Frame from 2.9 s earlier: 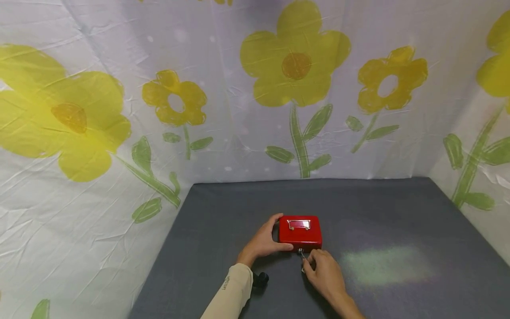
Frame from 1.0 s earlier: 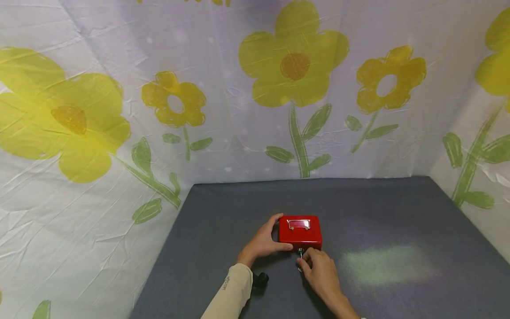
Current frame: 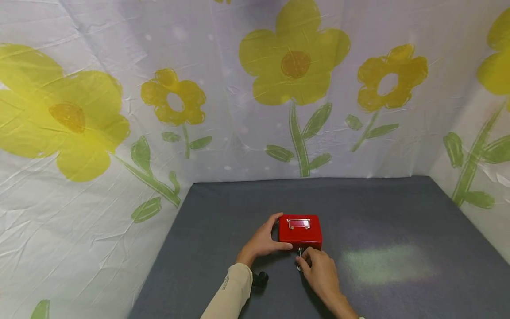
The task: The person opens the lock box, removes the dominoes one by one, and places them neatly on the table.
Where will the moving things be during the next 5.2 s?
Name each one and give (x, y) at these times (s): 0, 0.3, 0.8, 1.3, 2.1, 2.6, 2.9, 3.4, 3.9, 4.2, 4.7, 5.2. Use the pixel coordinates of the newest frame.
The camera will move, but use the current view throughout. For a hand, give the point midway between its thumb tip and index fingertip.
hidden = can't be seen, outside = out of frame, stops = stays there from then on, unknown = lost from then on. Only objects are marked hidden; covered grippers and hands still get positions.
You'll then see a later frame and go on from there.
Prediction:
right hand: (294, 259) (294, 259) (294, 258) (294, 259) (294, 258) (295, 257) (294, 256) (296, 255) (300, 254) (301, 255) (307, 252) (311, 235)

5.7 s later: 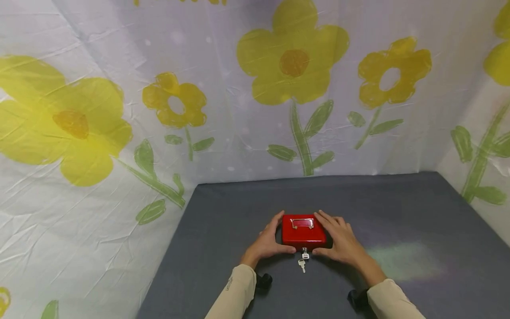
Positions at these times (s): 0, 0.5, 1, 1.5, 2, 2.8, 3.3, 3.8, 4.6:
right hand: (308, 233) (308, 232) (307, 230) (307, 228) (307, 225) (308, 214) (310, 204) (310, 203) (313, 208)

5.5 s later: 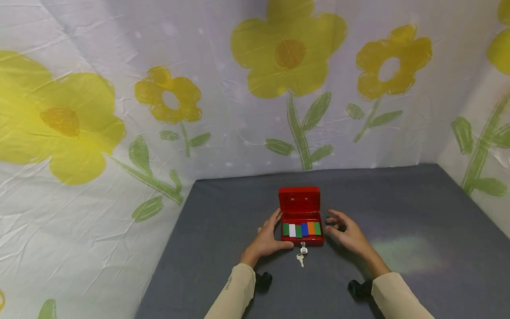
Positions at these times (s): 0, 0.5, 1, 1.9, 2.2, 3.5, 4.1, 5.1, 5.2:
right hand: (322, 218) (320, 219) (301, 219) (284, 225) (281, 227) (279, 229) (280, 229) stops

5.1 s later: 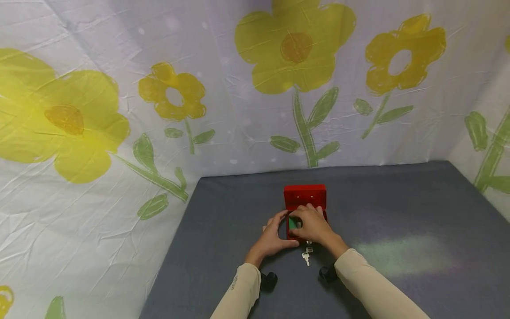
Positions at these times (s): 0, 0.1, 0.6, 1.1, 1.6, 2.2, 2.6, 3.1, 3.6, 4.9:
green domino: (292, 224) (293, 224) (296, 222) (302, 220) (308, 219) (323, 218) (335, 217) (347, 224) (348, 226) hidden
right hand: (285, 224) (286, 223) (289, 221) (294, 220) (300, 220) (315, 218) (328, 217) (338, 222) (339, 226) (321, 219)

